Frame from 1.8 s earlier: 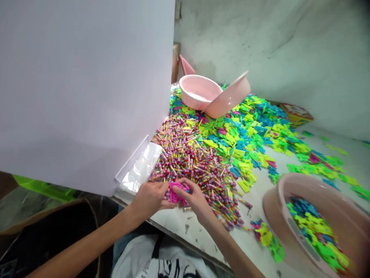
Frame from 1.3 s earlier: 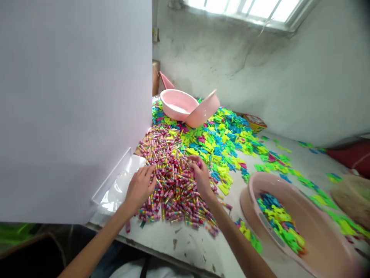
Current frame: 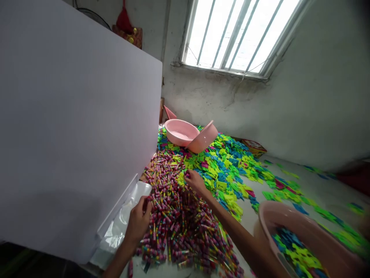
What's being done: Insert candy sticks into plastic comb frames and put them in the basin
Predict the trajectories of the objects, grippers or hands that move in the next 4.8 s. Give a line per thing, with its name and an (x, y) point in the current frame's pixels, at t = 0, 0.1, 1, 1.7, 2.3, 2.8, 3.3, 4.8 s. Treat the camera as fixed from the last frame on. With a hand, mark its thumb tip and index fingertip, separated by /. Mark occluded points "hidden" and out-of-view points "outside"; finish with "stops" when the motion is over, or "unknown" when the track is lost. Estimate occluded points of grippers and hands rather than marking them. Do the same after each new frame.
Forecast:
pink plastic comb frame: (188, 175) (187, 174) hidden (183, 221) hidden hidden hidden hidden
yellow plastic comb frame: (182, 179) (179, 177) (164, 185) (166, 204) (167, 216) (161, 224) (161, 223) (161, 232)
small bunch of candy sticks: (147, 202) (148, 200) hidden (152, 210) (153, 215) hidden hidden hidden
right hand: (182, 176)/(184, 176) (181, 173)/(182, 175) (167, 187)/(166, 188) (172, 200)/(164, 201) (167, 213)/(166, 205) (161, 221)/(168, 230) (162, 222)/(164, 226) (161, 224)/(161, 233)

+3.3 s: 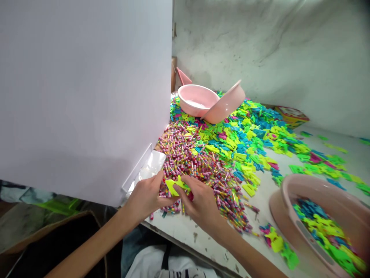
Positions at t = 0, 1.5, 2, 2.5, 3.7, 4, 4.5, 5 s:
pink plastic comb frame: hidden hidden (198, 198) hidden hidden hidden (207, 199) (201, 211)
yellow plastic comb frame: (175, 186) (176, 193) (189, 189) (230, 159) hidden (205, 174) (202, 186) (192, 194)
yellow plastic comb frame: hidden hidden hidden hidden (195, 164) (187, 168) (191, 173) (178, 176)
small bunch of candy sticks: hidden hidden hidden hidden (170, 167) (166, 170) (166, 185) (159, 194)
left hand: (173, 194)/(164, 187) (176, 206)/(165, 197) (189, 195)/(185, 201) (193, 170)/(195, 167) (179, 170)/(177, 166) (179, 168)/(178, 172) (177, 179)/(179, 175) (169, 186)/(169, 181)
right hand: (177, 185)/(178, 189) (176, 187)/(176, 194) (204, 175)/(189, 173) (223, 155)/(222, 156) (194, 164)/(196, 162) (186, 168)/(189, 169) (195, 161)/(188, 173) (187, 174)/(179, 182)

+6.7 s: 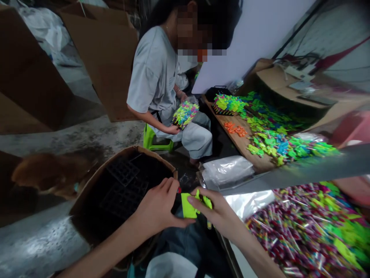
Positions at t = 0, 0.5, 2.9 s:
yellow plastic comb frame: (207, 204) (203, 191) (211, 198)
yellow plastic comb frame: (190, 205) (188, 191) (194, 200)
left hand: (192, 220)/(178, 195) (180, 199)/(177, 185) (182, 203)/(186, 184)
right hand: (188, 196)/(193, 205) (186, 181)/(189, 190) (194, 191)/(196, 196)

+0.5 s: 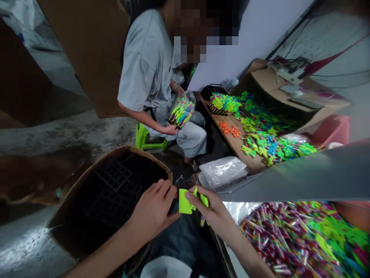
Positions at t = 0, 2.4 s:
yellow plastic comb frame: (203, 202) (211, 209)
yellow plastic comb frame: (186, 201) (192, 210)
left hand: (177, 209)/(174, 194) (179, 212)/(183, 192)
right hand: (186, 192)/(188, 201) (194, 202)/(195, 207)

